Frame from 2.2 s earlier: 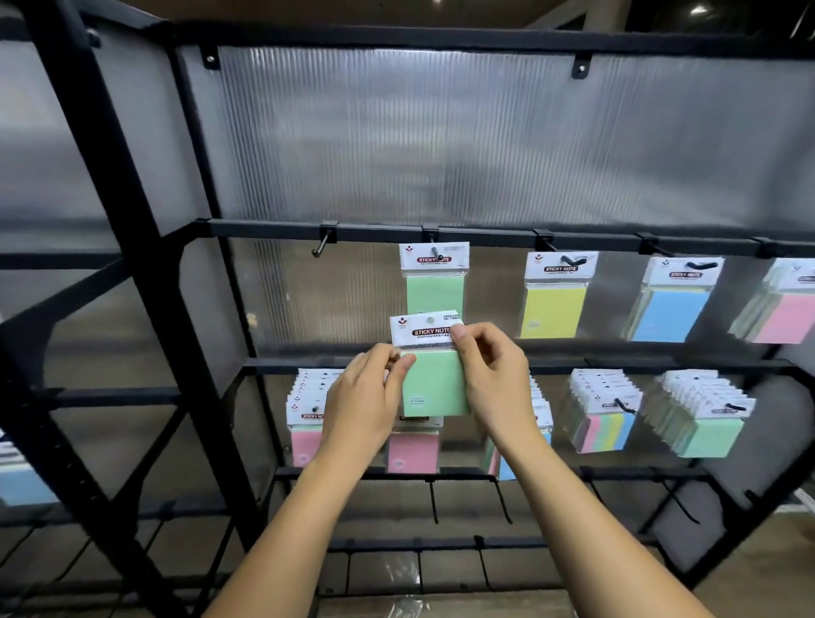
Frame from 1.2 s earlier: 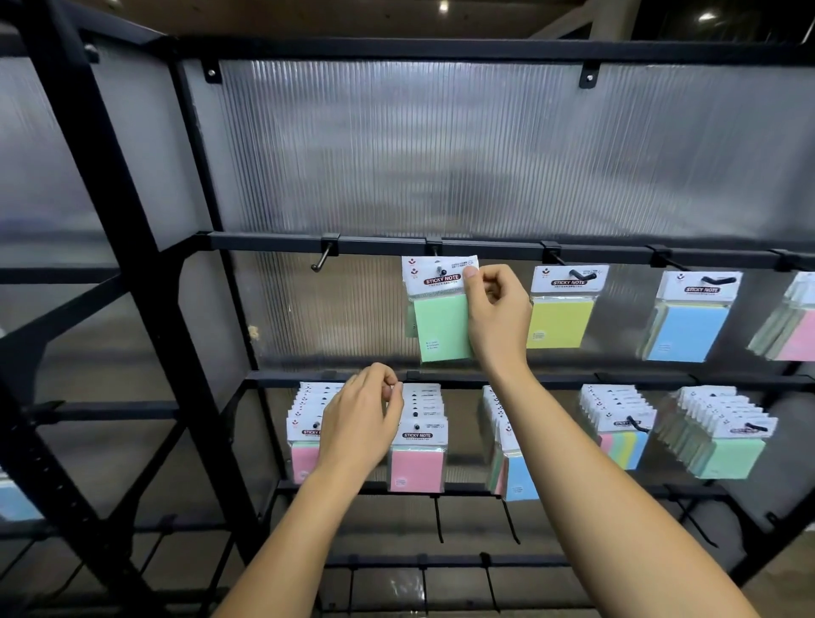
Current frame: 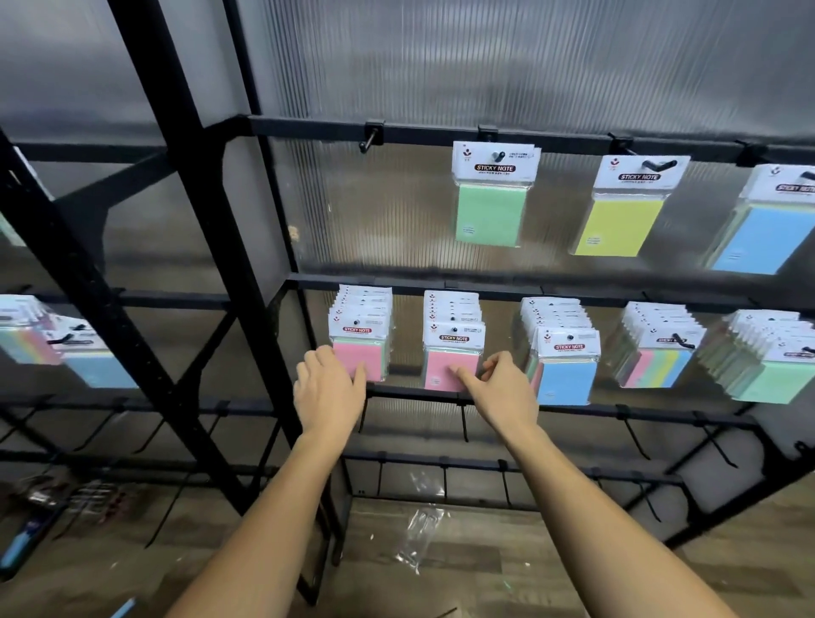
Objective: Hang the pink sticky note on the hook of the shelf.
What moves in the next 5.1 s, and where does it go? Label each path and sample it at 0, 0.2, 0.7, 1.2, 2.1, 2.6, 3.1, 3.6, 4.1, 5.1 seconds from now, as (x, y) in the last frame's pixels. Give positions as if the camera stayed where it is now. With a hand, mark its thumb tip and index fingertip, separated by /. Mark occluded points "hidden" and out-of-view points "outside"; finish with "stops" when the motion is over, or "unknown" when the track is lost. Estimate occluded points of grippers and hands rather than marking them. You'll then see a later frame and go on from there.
pink sticky note pack: (358, 350) (358, 350) (368, 356) (407, 370) (710, 361) (744, 330) (808, 308) outside outside outside
pink sticky note pack: (452, 358) (451, 357) (457, 366) (496, 375) outside outside outside outside outside outside
left hand: (360, 366)/(330, 360) (357, 354)/(324, 350) (354, 355)/(341, 370) (392, 368)/(381, 388) (683, 353)/(666, 366) (713, 325)/(699, 332) (780, 306)/(769, 310) outside outside outside
right hand: (455, 363)/(485, 370) (456, 355)/(479, 369) (473, 349)/(479, 370) (510, 356)/(515, 382) outside outside outside outside outside outside

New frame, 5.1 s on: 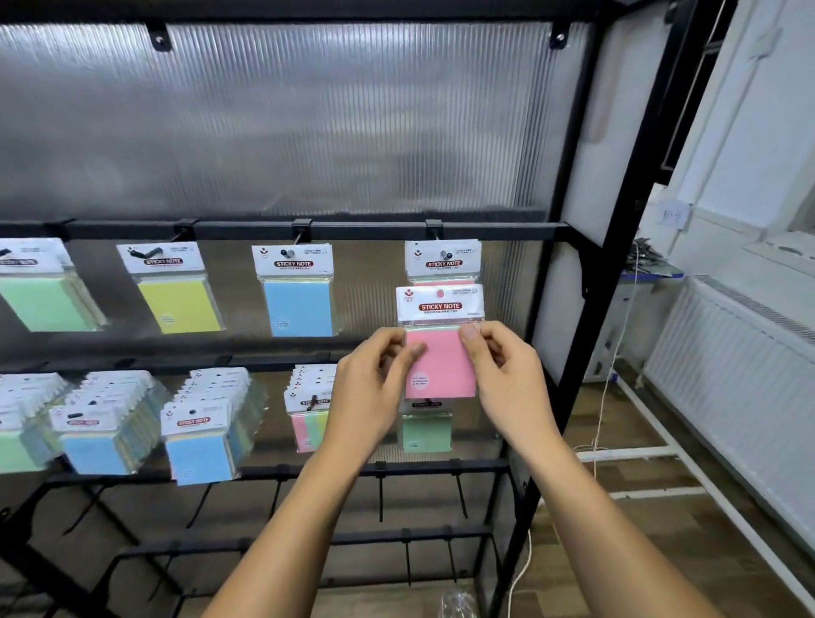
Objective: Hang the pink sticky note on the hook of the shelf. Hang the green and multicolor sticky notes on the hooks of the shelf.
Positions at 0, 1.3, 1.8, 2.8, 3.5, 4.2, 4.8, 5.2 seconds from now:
pink sticky note pack: (441, 343) (449, 303) (443, 295) stops
multicolor sticky note pack: (308, 423) (308, 423) (308, 423) (308, 423) (320, 423) (314, 445) (208, 453) (33, 444)
green sticky note pack: (427, 427) (427, 427) (427, 427) (427, 427) (425, 433) (406, 448) (271, 444) (85, 405)
left hand: (422, 345)/(414, 347) (391, 349)/(392, 350) (385, 356)/(384, 358) (325, 449)/(305, 451) (317, 427)/(292, 441) (299, 447)/(293, 456) (178, 462)/(182, 464) (3, 445)/(13, 442)
right hand: (465, 327)/(456, 341) (475, 279)/(465, 312) (465, 275)/(465, 311) (432, 436)/(455, 434) (434, 426)/(449, 443) (423, 434)/(439, 467) (291, 425)/(310, 454) (108, 388)/(125, 419)

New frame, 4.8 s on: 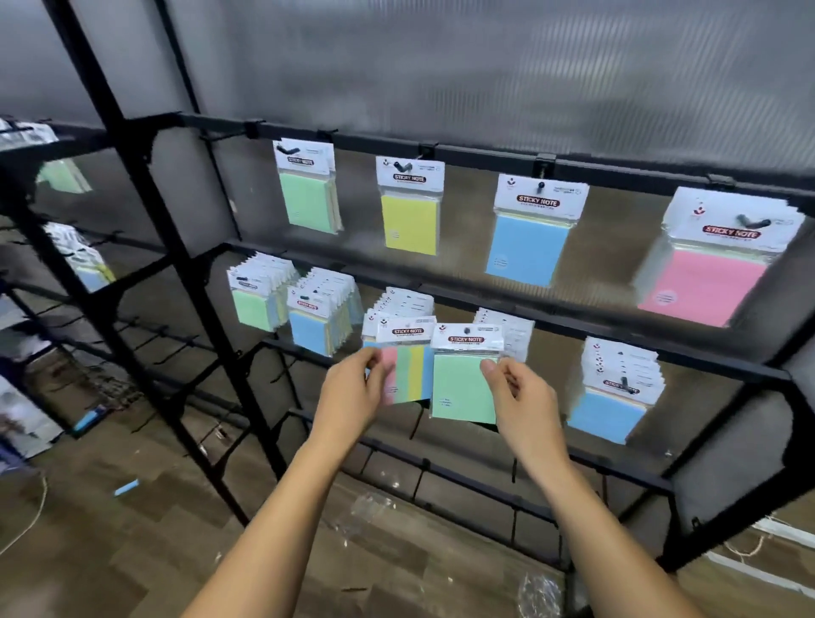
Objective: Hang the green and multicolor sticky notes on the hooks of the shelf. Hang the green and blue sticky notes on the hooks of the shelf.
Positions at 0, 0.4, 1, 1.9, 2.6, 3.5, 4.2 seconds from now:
multicolor sticky note pack: (405, 362) (267, 304) (231, 261) (261, 276) (273, 264) (199, 175) (231, 171)
green sticky note pack: (465, 373) (326, 290) (274, 191) (297, 188) stops
left hand: (382, 361)/(383, 363) (273, 304)/(276, 304) (241, 267)/(245, 270) (261, 280)/(264, 281) (263, 270)/(270, 266) (202, 255)/(208, 253) (219, 293)/(224, 292)
right hand: (487, 363)/(502, 397) (348, 281)/(358, 311) (291, 180)/(300, 214) (339, 242)/(336, 260) (295, 258)/(295, 271) (211, 165)/(217, 193) (240, 242)/(239, 258)

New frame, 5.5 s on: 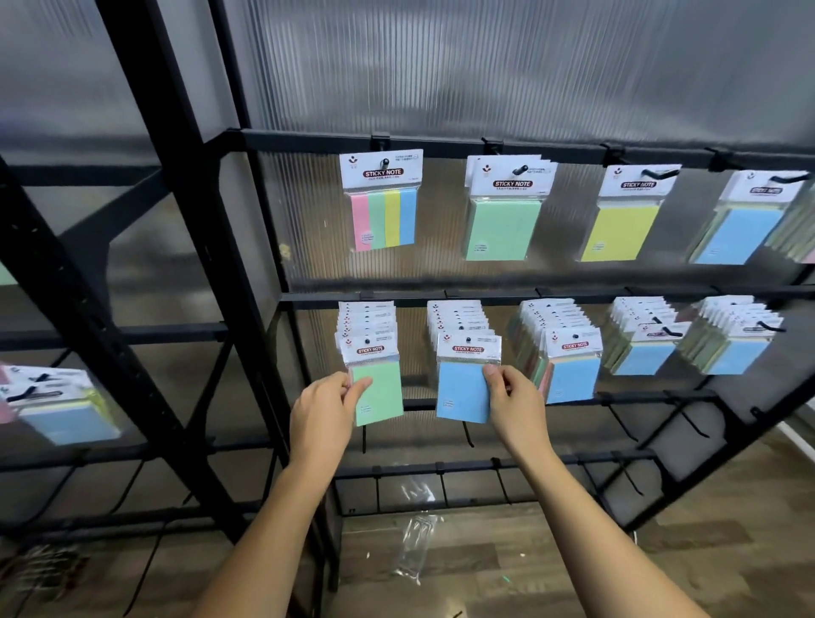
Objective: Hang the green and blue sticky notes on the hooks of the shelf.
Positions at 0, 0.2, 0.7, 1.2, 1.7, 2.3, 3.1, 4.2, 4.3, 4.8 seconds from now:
green sticky note pack: (374, 378) (405, 379) (552, 352) (695, 310) (713, 290) (696, 295) (635, 309) (516, 225) (512, 224) (508, 215)
blue sticky note pack: (466, 378) (485, 377) (621, 357) (767, 285) (772, 229) (746, 223) stops
left hand: (365, 378)/(349, 405) (395, 379)/(371, 405) (539, 354)/(528, 372) (686, 308)/(665, 333) (711, 290)/(699, 311) (693, 296)/(682, 308) (636, 313)/(613, 320) (454, 313)/(459, 324) (451, 316)/(456, 326) (462, 378)/(452, 378)
right hand: (489, 367)/(489, 395) (509, 365)/(505, 388) (664, 346)/(651, 362) outside outside (800, 200)/(801, 235) (660, 296)/(661, 315) (547, 205)/(541, 241) (542, 205)/(535, 238) (528, 360)/(528, 375)

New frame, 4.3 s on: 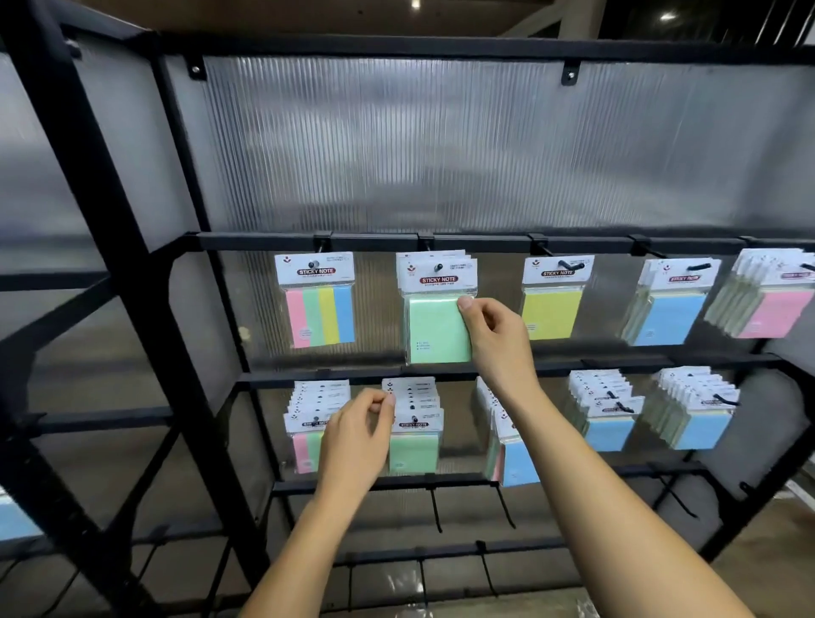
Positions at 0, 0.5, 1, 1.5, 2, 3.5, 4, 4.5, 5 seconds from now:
green sticky note pack: (414, 443) (414, 443) (415, 443) (421, 449) (451, 461) (620, 386) (622, 388) (568, 413) (462, 389)
blue sticky note pack: (517, 459) (517, 459) (522, 445) (513, 452) (525, 473) (676, 309) stops
left hand: (387, 400)/(392, 411) (409, 462)/(401, 462) (416, 444)/(383, 446) (411, 449)/(395, 469) (430, 457)/(425, 480) (601, 384)/(600, 403) (601, 388)/(602, 408) (546, 413)/(548, 437) (433, 387)/(429, 406)
right hand: (463, 296)/(460, 326) (473, 442)/(475, 459) (531, 449)/(563, 442) (533, 449)/(538, 466) (549, 471)/(553, 495) (726, 297)/(710, 320) (720, 294)/(700, 318) (604, 392)/(599, 415) (484, 372)/(485, 392)

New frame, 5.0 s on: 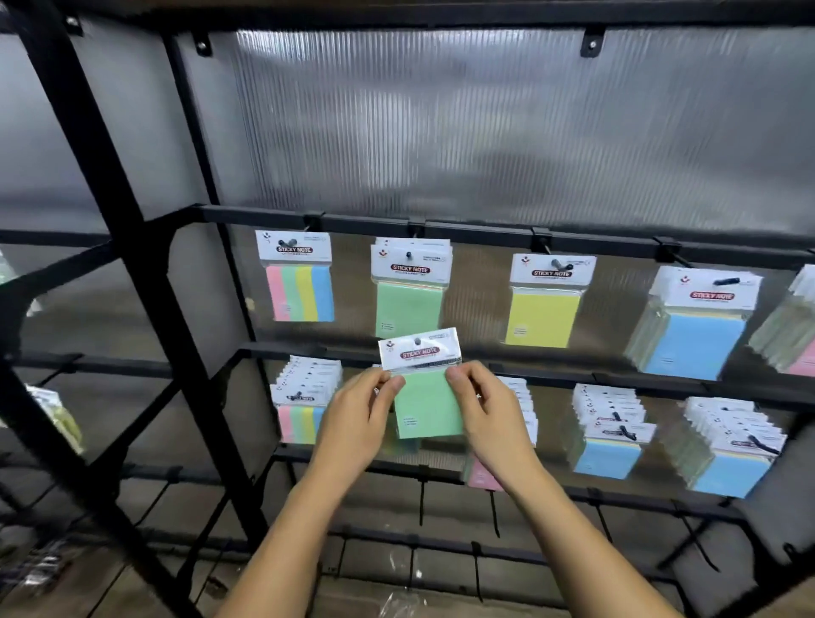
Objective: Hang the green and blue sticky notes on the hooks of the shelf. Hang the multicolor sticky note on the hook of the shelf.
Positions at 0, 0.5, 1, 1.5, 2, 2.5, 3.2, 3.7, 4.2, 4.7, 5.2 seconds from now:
green sticky note pack: (424, 385) (398, 309) (397, 303) stops
multicolor sticky note pack: (299, 415) (299, 415) (299, 415) (299, 415) (307, 416) (308, 422) (283, 414) (273, 387) (274, 393) (282, 383) (290, 288)
multicolor sticky note pack: (390, 426) (390, 426) (390, 426) (390, 426) (392, 428) (388, 435) (319, 395) (278, 289) (292, 285) (292, 281) hidden
left hand: (396, 379)/(390, 397) (371, 369)/(369, 377) (367, 378)/(366, 377) (328, 421)/(325, 426) (297, 428)/(268, 420) (295, 425)/(274, 436) (261, 410)/(246, 438) (244, 385)/(229, 413) (240, 393)/(239, 411) (242, 378)/(246, 393) (261, 373)/(260, 387)
right hand: (449, 371)/(446, 392) (437, 297)/(422, 318) (437, 289)/(428, 325) (407, 387)/(405, 408) (391, 432)/(416, 439) (399, 434)/(413, 448) (340, 391)/(347, 417) (303, 280)/(311, 311) (316, 277)/(321, 307) (288, 377)/(289, 397) (298, 285)/(300, 308)

